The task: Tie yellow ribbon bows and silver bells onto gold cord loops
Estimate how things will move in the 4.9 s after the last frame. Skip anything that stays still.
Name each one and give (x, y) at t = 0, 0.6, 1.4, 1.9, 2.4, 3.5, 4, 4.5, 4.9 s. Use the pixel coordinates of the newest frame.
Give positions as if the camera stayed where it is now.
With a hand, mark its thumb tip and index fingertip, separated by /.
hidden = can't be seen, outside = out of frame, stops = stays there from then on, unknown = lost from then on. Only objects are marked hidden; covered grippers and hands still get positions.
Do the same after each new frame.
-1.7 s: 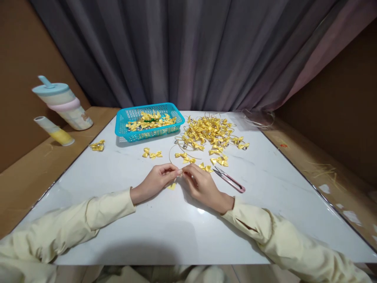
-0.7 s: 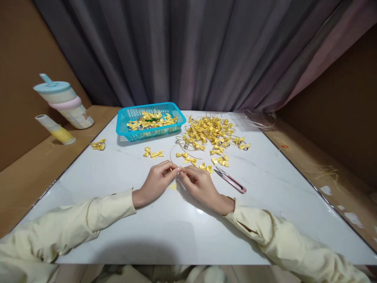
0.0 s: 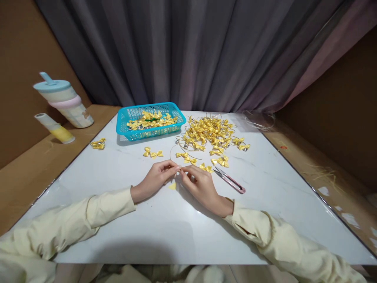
left hand: (181, 167)/(179, 173) (182, 166)/(176, 173) (181, 166)/(177, 172) (181, 165)/(176, 172) (179, 166)/(178, 173) (179, 178)/(179, 174) (177, 176)/(177, 176) stops

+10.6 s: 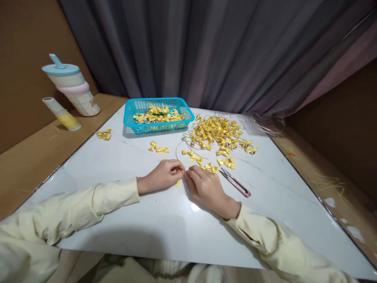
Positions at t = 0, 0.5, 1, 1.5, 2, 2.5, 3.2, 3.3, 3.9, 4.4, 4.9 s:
thin gold cord: (186, 171) (185, 173) (184, 173) (183, 174) (182, 179) (183, 181) (181, 181) (183, 181) hidden hidden hidden
left hand: (181, 173)/(184, 176) (180, 170)/(182, 173) (180, 168)/(182, 171) (181, 170)/(183, 173) (178, 169)/(181, 171) (177, 171)/(180, 172) (178, 171)/(181, 173) (178, 171)/(181, 174) (175, 182)/(175, 188) (181, 196)/(178, 194) (162, 144)/(165, 147)
right hand: (189, 176)/(188, 178) (190, 176)/(187, 180) (192, 180)/(185, 177) (186, 176)/(183, 181) (188, 179)/(184, 184) (191, 178)/(189, 184) (186, 181)/(184, 187) (188, 181)/(185, 188) (170, 156)/(163, 160) (173, 155)/(167, 159) (197, 134)/(196, 135)

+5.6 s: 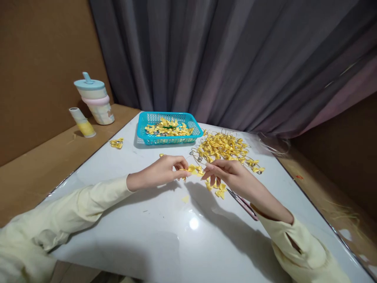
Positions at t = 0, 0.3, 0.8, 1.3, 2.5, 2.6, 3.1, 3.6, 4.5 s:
yellow ribbon bow: (187, 171) (192, 178) (199, 180) (201, 186) (191, 179) stops
thin gold cord: (204, 170) (210, 167) hidden hidden (198, 177) (197, 178) (206, 171) (202, 186) (197, 190)
left hand: (192, 173)/(187, 172) (194, 181)/(193, 183) (192, 181)/(196, 182) (173, 187)/(189, 188) (192, 175)/(187, 186) (191, 177)/(186, 187) (190, 176)/(185, 186) (191, 176)/(186, 185) (192, 179)/(187, 188)
right hand: (204, 166)/(204, 179) (213, 164)/(208, 145) (203, 178)/(195, 180) (221, 212)/(218, 198) (196, 179)/(198, 173) (195, 181)/(197, 176) (212, 170)/(206, 170) (203, 184)/(202, 169) (196, 187)/(198, 200)

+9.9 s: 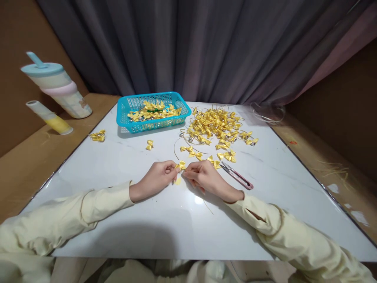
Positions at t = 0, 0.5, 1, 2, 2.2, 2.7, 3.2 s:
thin gold cord: (183, 174) (184, 173) (189, 168) hidden hidden (182, 172) (181, 173)
left hand: (182, 168)/(176, 178) (181, 171)/(177, 179) (182, 169)/(179, 178) (185, 178)/(189, 163) (186, 174)/(190, 166) (180, 162)/(182, 164) (186, 166)/(188, 169)
right hand: (184, 173)/(189, 181) (183, 173)/(187, 181) (185, 165)/(191, 167) (189, 167)/(192, 164) (188, 171)/(187, 164) (183, 173)/(191, 182) (183, 174)/(183, 184)

